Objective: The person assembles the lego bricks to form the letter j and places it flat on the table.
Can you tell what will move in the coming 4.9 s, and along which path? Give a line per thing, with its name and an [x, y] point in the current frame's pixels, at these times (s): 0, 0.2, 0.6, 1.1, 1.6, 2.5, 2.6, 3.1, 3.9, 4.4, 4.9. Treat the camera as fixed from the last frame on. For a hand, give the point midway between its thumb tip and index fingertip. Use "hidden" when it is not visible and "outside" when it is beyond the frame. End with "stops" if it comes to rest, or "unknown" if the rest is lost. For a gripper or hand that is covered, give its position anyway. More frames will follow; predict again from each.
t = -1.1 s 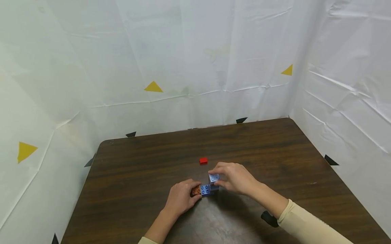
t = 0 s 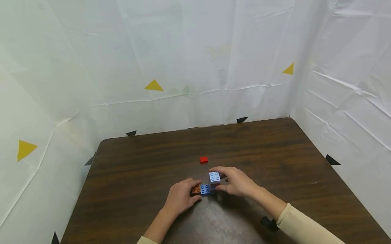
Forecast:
left hand: [203, 186] [201, 184] [196, 186] [193, 189] [193, 189] [194, 187] [194, 188] [194, 188] [193, 187] [187, 187] [177, 180]
right hand: [213, 177] [214, 180] [215, 177] [213, 173] [212, 174] [212, 173] [212, 174] [212, 173] [212, 172] [216, 168] [218, 162]

